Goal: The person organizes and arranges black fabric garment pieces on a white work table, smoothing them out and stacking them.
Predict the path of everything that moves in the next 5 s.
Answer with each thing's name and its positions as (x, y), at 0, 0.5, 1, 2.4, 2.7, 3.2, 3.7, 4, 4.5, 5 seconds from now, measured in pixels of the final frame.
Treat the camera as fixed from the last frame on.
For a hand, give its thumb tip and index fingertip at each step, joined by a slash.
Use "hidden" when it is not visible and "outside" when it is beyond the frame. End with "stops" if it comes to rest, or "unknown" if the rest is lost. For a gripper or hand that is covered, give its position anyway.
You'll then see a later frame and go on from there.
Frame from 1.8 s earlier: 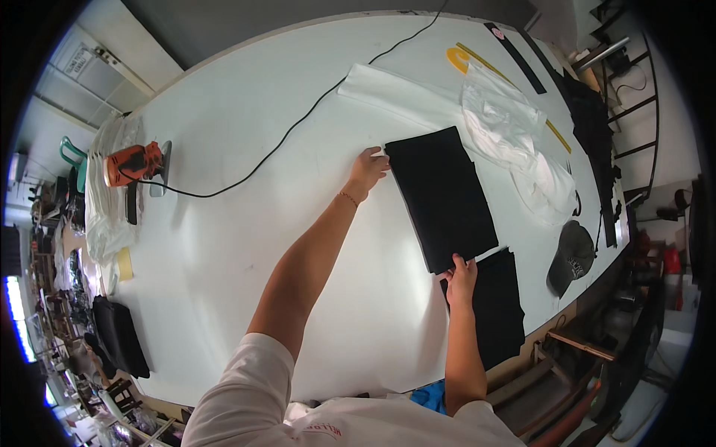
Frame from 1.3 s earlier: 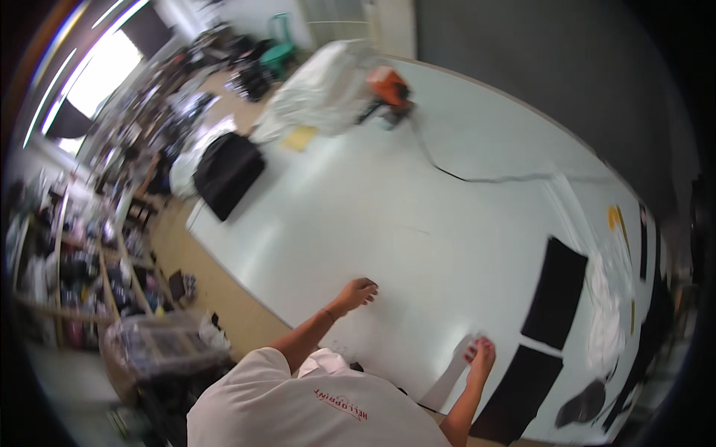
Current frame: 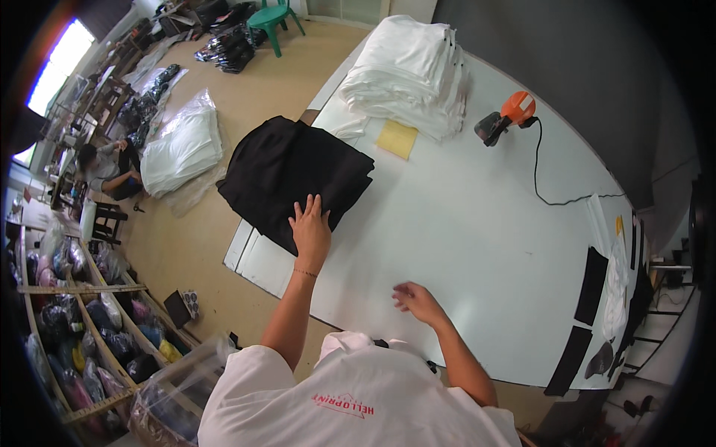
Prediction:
black shirt body panel: (302, 182) (308, 187) (305, 181) (434, 260) (434, 260) (436, 261) (444, 255) (425, 309) (439, 324) (470, 304)
black sleeve pieces: hidden hidden hidden hidden hidden hidden hidden (442, 245) (443, 250) (560, 253)
left hand: (326, 211)/(317, 196) (294, 180)/(283, 162) (269, 207)/(269, 205) (431, 233)/(425, 224) (435, 215)/(432, 206) (446, 213)/(444, 207) (446, 262)/(439, 260) (409, 357)/(404, 338) (414, 369)/(410, 354) (443, 313)/(438, 289)
right hand: (397, 294)/(395, 291) (331, 210)/(333, 213) (327, 191)/(334, 193) (469, 251)/(474, 243) (476, 249)/(480, 245) (476, 257)/(483, 253) (455, 270)/(457, 264) (429, 310)/(433, 292) (448, 275)/(448, 268) (591, 308)/(589, 295)

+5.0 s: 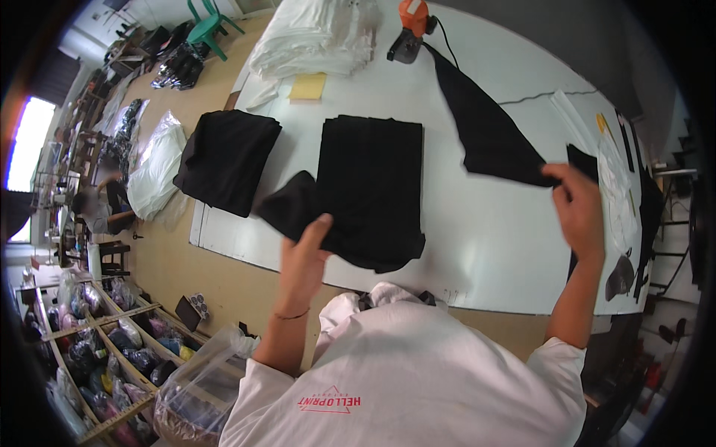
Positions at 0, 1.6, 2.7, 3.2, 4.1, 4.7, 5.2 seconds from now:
black shirt body panel: (364, 201) (314, 46) (375, 191) (382, 190) (388, 191) (381, 202) (368, 215)
black sleeve pieces: (490, 129) (513, 219) stops
right hand: (557, 185)/(546, 167) (381, 177)/(384, 165) (466, 231)/(466, 216) (407, 206)/(407, 194) (439, 162)/(437, 155) (494, 281)/(495, 280) (384, 202)/(396, 199)

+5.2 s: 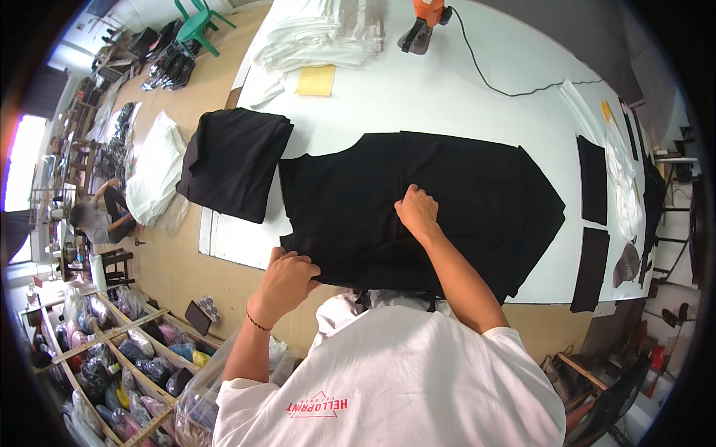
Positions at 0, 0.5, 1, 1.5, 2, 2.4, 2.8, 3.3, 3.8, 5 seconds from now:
black shirt body panel: (392, 218) (396, 218) (400, 203) (385, 211) (392, 229) (398, 105) outside outside (441, 209) (430, 170)
black fabric scrap: (414, 184) (478, 161) (496, 104) (503, 147) stops
left hand: (319, 287)/(315, 280) (314, 285)/(311, 280) (321, 269)/(312, 267) (300, 283)/(293, 278) (284, 313)/(283, 308) (182, 62)/(177, 51) outside outside (302, 259)/(307, 249) (313, 134)/(308, 135)
right hand: (401, 200)/(413, 196) (506, 170)/(505, 162) (483, 130)/(484, 117) (435, 278)/(434, 263) (491, 298)/(491, 289) (619, 169)/(627, 152) unknown

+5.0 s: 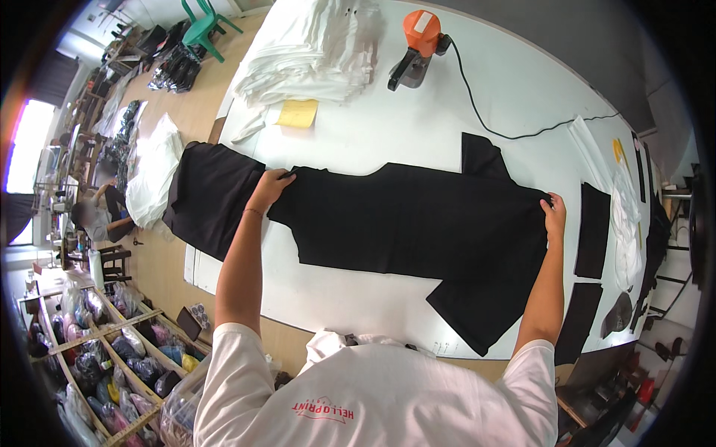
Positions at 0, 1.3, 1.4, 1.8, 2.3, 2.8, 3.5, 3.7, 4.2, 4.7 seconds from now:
black shirt body panel: (408, 221) (378, 306) (366, 281) (383, 252) (381, 254) (390, 251) (393, 260) (387, 266) stops
black sleeve pieces: (479, 311) (479, 311) (479, 311) (479, 311) (479, 311) (479, 311) (526, 309) (524, 310) (529, 306) (529, 306)
left hand: (289, 177)/(285, 177) (255, 254)/(252, 262) (246, 248)/(250, 251) (289, 260)/(296, 263) (277, 244)/(279, 258) (272, 246)/(258, 236) (266, 250)/(259, 250) (260, 257)/(255, 256) (263, 261)/(258, 257) (309, 285)/(305, 276)
right hand: (540, 198)/(548, 190) (580, 307)/(577, 297) (587, 312)/(584, 300) (516, 308)/(520, 306) (511, 307)/(513, 310) (507, 302)/(513, 300) (540, 316)/(544, 319) (541, 314)/(548, 314) (497, 277)/(510, 275) (502, 265)/(509, 263)

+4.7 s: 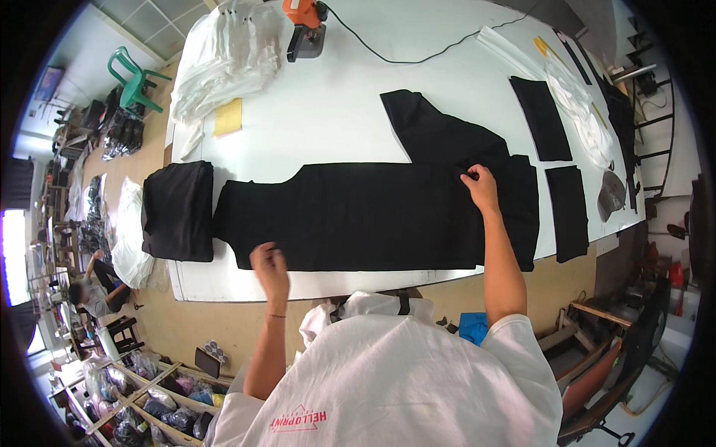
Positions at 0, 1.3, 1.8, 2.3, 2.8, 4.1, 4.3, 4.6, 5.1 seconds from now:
black shirt body panel: (356, 217) (357, 213) (332, 221) (317, 215) (308, 205) (323, 217) (326, 210) (338, 211) (344, 206)
left hand: (278, 253)/(274, 246) (251, 206)/(238, 216) (249, 222)/(238, 217) (250, 216)/(263, 214) (266, 238)/(270, 239) (269, 241)/(271, 244) (281, 247)/(280, 245) (286, 250)/(287, 245) (249, 228)/(245, 223)
right hand: (462, 175)/(469, 171) (471, 162)/(482, 147) (269, 178)/(269, 168) (268, 197)/(264, 191) (316, 237)/(305, 234) (254, 173)/(253, 165) (269, 227)/(276, 216) (287, 227)/(290, 228) (352, 202)/(355, 196)

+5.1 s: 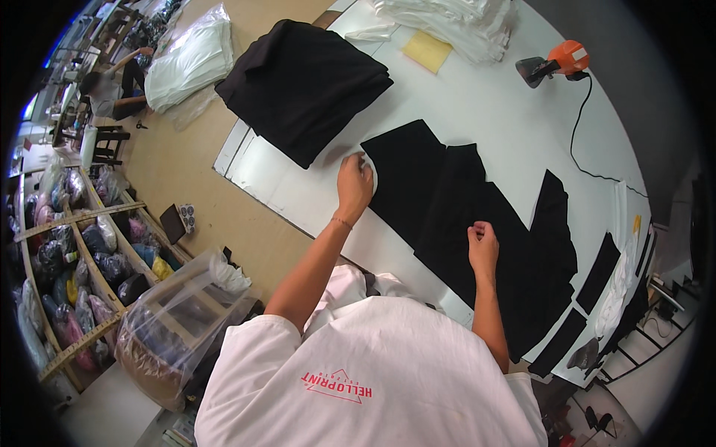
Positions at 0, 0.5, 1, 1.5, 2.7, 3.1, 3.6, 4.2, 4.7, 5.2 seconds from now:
black shirt body panel: (459, 221) (458, 217) (459, 218) (457, 223) (455, 223) (450, 219) (455, 219) (457, 226) (473, 241) (557, 225)
left hand: (366, 164)/(364, 155) (389, 158)/(385, 154) (356, 177)/(362, 167) (396, 216)/(400, 191) (389, 184)/(384, 151) (389, 171)/(390, 143) (383, 178)/(372, 162) (387, 230)/(394, 210) (397, 199)/(401, 196) (461, 99)/(466, 92)
right hand: (469, 225)/(472, 221) (406, 173)/(406, 173) (453, 192)/(449, 185) (456, 186)/(451, 181) (464, 217)/(477, 218) (446, 198)/(458, 187) (423, 225)/(427, 214) (425, 254)/(428, 249) (491, 305)/(502, 296) (588, 326)/(594, 319)

